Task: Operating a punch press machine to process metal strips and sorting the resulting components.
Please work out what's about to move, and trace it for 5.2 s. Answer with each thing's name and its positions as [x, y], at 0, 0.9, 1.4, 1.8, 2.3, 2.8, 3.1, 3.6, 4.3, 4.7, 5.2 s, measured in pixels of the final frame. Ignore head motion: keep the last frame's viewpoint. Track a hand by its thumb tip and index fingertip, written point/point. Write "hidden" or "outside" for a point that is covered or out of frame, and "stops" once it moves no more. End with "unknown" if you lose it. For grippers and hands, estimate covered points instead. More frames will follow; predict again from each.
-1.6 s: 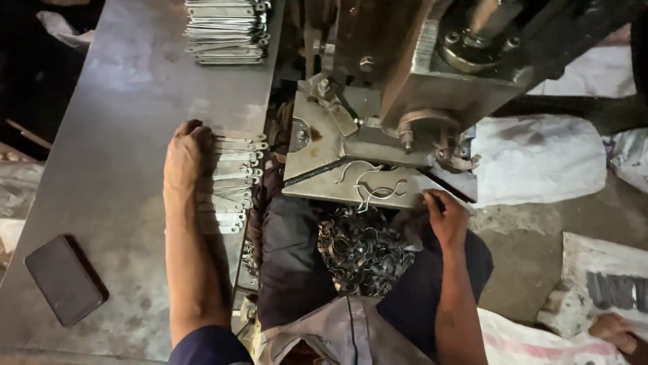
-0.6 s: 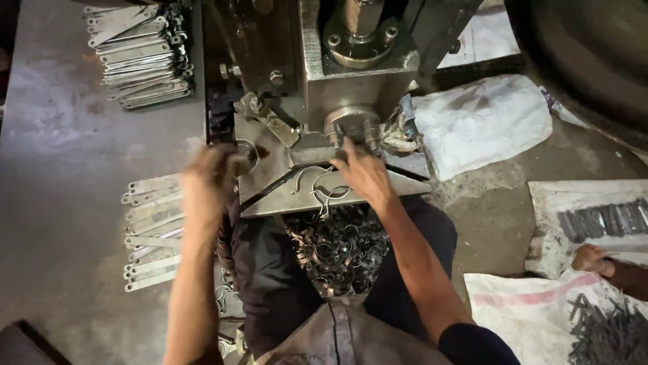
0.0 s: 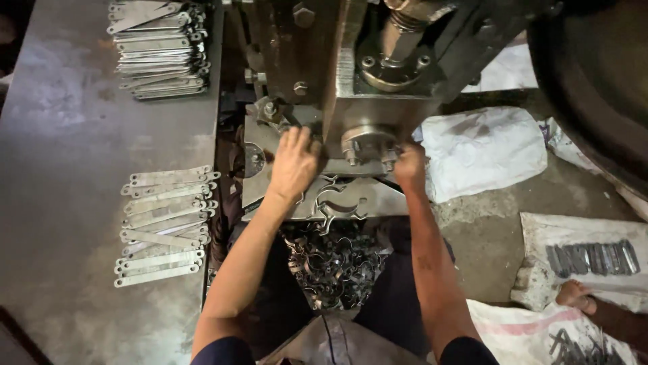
metal strip with end holes: hidden [177, 182] [178, 176] [268, 183] [349, 154] [331, 143] [331, 153] [331, 167] [330, 187] [314, 225] hidden
metal strip with end holes: hidden hidden hidden hidden [177, 175] [177, 175] [183, 177] [187, 178] [339, 154] [349, 150] [344, 158]
left hand: [315, 154]/[311, 144] [127, 198]/[136, 185] [137, 189]/[135, 184] [248, 186]/[256, 165] [319, 153]/[320, 145] [282, 171]/[290, 152] [160, 191]/[159, 183] [142, 189]/[147, 178] [309, 147]/[310, 141] [312, 150]/[311, 140] [146, 190]/[147, 181]
right hand: [394, 153]/[396, 150] [398, 198]/[398, 199] [396, 197]/[395, 197] [344, 176]/[357, 158] [394, 158]/[395, 145] [406, 158]/[413, 148] [401, 201]/[401, 196] [394, 198]/[395, 195] [375, 170]/[368, 166] [399, 146]/[403, 139] [393, 196]/[395, 191]

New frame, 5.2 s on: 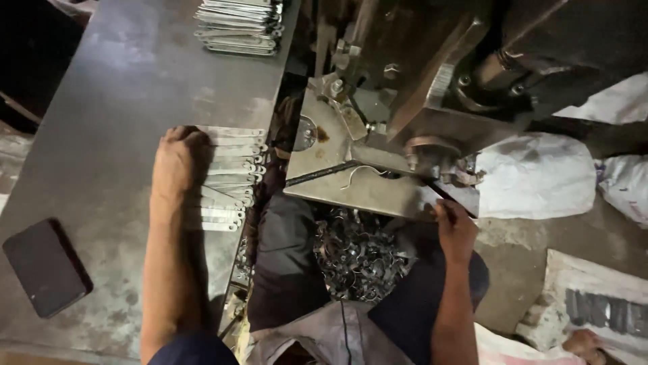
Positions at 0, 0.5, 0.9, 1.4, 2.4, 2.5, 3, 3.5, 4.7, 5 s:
metal strip with end holes: [395, 156] [388, 163] [382, 168] [374, 201] [374, 201] [374, 201] hidden hidden hidden hidden
metal strip with end holes: [229, 133] [257, 136] [393, 147] [411, 140] hidden hidden [377, 173] stops
metal strip with end holes: hidden hidden hidden hidden [312, 157] [359, 162] [401, 141] hidden hidden [387, 170]
metal strip with end holes: hidden hidden hidden hidden hidden hidden hidden hidden [357, 163] [409, 138]
left hand: [204, 143]/[206, 135] [236, 132]/[245, 123] [372, 130]/[375, 125] [368, 146]/[370, 136] [295, 163]/[305, 149] [340, 153]/[344, 145] [376, 141]/[375, 135] [304, 164]/[315, 146] [339, 151]/[339, 140] [378, 128]/[380, 121]
right hand: [440, 208]/[442, 203] [414, 197]/[421, 187] [421, 175]/[417, 160] [446, 157]/[465, 151] [403, 177]/[419, 161] [399, 170]/[411, 161] [444, 157]/[454, 151] [459, 187]/[457, 183] [402, 165]/[416, 158] [440, 159]/[438, 155]

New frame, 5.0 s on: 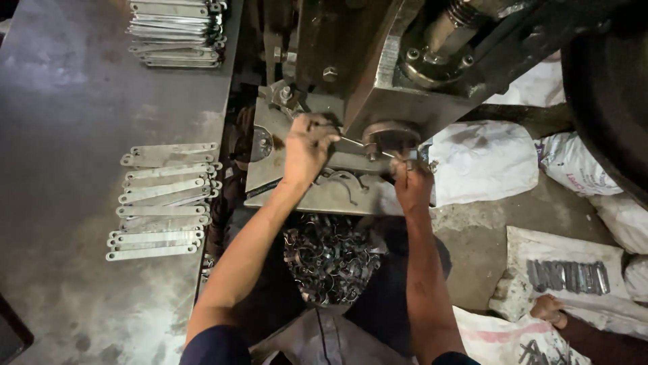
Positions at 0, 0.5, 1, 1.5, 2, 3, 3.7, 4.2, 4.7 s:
metal strip with end holes: hidden hidden [170, 215] [194, 198] [349, 156] hidden hidden [345, 172] hidden
metal strip with end holes: hidden hidden hidden hidden hidden hidden [204, 171] [354, 146] [368, 140]
left hand: [331, 138]/[331, 131] [308, 160]/[316, 142] [128, 223]/[130, 210] [159, 199]/[168, 192] [324, 138]/[324, 133] [160, 181]/[156, 171] [178, 171]/[186, 162] [332, 135]/[332, 129] [334, 145]/[335, 135]
right hand: [394, 162]/[392, 158] [409, 157]/[422, 144] [400, 198]/[400, 195] [392, 201]/[392, 196] [374, 171]/[364, 163] [406, 203]/[405, 198] [386, 200]/[387, 194] [388, 168]/[378, 170] [407, 155]/[420, 145]

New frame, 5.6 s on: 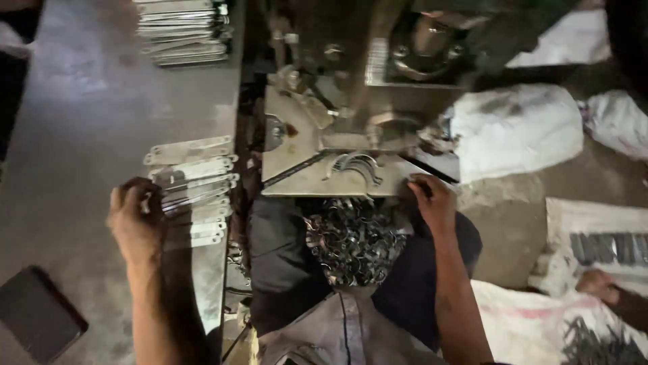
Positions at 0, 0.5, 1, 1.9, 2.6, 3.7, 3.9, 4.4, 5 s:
metal strip with end holes: [192, 186] [331, 162] [366, 127] [369, 121] hidden hidden hidden hidden hidden
metal strip with end holes: hidden hidden hidden hidden hidden [329, 150] [366, 121] [370, 116] hidden
left hand: [154, 192]/[153, 188] [316, 143]/[311, 134] [338, 126]/[342, 112] [337, 122]/[335, 112] [178, 160]/[181, 141] [302, 132]/[303, 123] [333, 112]/[336, 107] [332, 131]/[334, 114] [157, 179]/[157, 170]
right hand: [411, 183]/[415, 177] [376, 154]/[385, 132] [418, 119]/[424, 116] [425, 118]/[430, 105] [432, 163]/[429, 158] [370, 145]/[378, 138] [405, 143]/[399, 139] [421, 125]/[434, 111] [421, 171]/[426, 167]

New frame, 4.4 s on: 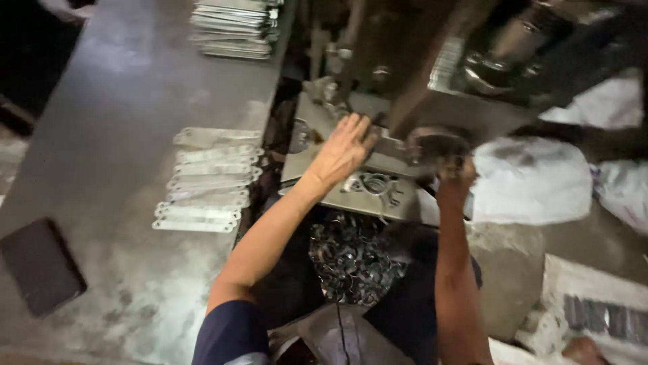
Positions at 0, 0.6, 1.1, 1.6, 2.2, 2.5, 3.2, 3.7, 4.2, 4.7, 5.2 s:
metal strip with end holes: hidden [224, 150] [307, 152] [396, 147] hidden hidden hidden hidden hidden hidden hidden
metal strip with end holes: hidden hidden hidden hidden hidden [225, 147] [374, 161] [404, 142] hidden hidden hidden
metal strip with end holes: hidden hidden hidden hidden hidden hidden hidden hidden hidden [236, 123] [353, 157]
left hand: [364, 149]/[369, 134] [189, 158]/[191, 150] [295, 165]/[297, 135] [372, 142]/[374, 130] [221, 160]/[225, 142] [189, 155]/[187, 143] [351, 140]/[353, 130] [376, 136]/[374, 130] [232, 137]/[233, 117] [208, 128]/[206, 123] [332, 136]/[331, 128]
right hand: [444, 162]/[459, 151] [436, 206]/[441, 203] [397, 176]/[411, 164] [442, 159]/[450, 148] [439, 195]/[442, 191] [426, 197]/[431, 192] [401, 172]/[401, 158] [439, 157]/[461, 147] [442, 197]/[443, 191] [435, 199]/[440, 194] [392, 167]/[406, 153]

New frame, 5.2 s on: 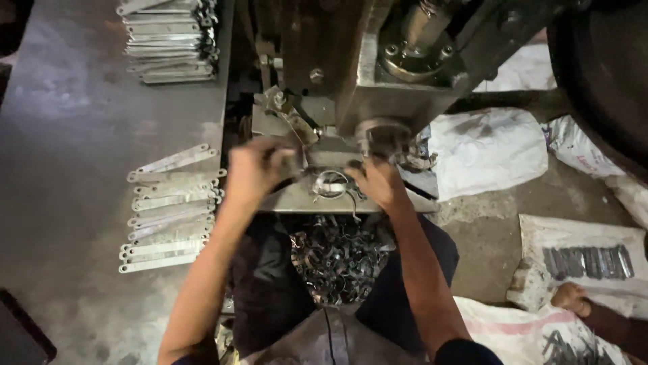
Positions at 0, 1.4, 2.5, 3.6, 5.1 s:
metal strip with end holes: [309, 167] hidden [352, 162] [352, 162] hidden
metal strip with end holes: hidden [181, 177] [354, 138] hidden hidden
metal strip with end holes: hidden hidden [188, 171] [203, 171] hidden
left hand: [284, 151]/[281, 144] [143, 182]/[139, 168] [327, 140]/[331, 129] [159, 179]/[159, 164] [178, 173]/[177, 162]
right hand: [352, 169]/[362, 153] [406, 193]/[409, 187] [398, 148]/[403, 137] [392, 195]/[394, 189] [408, 179]/[411, 169]

